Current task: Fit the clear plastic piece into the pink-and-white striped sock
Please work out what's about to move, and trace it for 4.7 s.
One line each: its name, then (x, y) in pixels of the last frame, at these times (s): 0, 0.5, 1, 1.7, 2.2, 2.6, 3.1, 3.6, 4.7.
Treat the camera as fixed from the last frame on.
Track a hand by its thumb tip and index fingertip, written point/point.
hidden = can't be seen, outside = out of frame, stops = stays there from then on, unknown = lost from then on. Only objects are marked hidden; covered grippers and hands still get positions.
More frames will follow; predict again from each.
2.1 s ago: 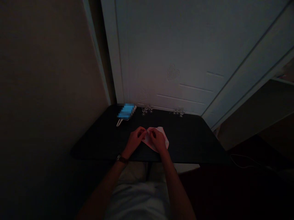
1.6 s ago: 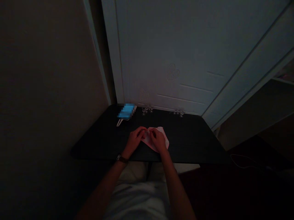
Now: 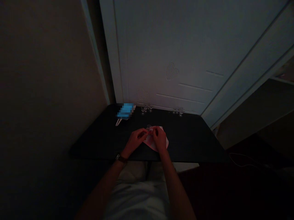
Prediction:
left hand: (148, 135)/(149, 135) (148, 135)/(148, 136) (148, 133)/(148, 134) (147, 133)/(148, 132) (145, 131)/(147, 128) (145, 131)/(148, 130) (144, 130)/(146, 127) (143, 130)/(147, 129) (147, 133)/(146, 132)

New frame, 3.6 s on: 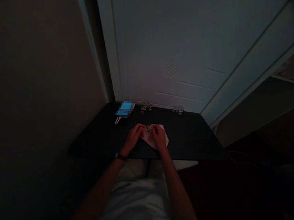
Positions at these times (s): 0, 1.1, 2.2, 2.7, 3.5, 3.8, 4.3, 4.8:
left hand: (143, 128)/(147, 127) (146, 131)/(146, 130) (148, 133)/(147, 130) stops

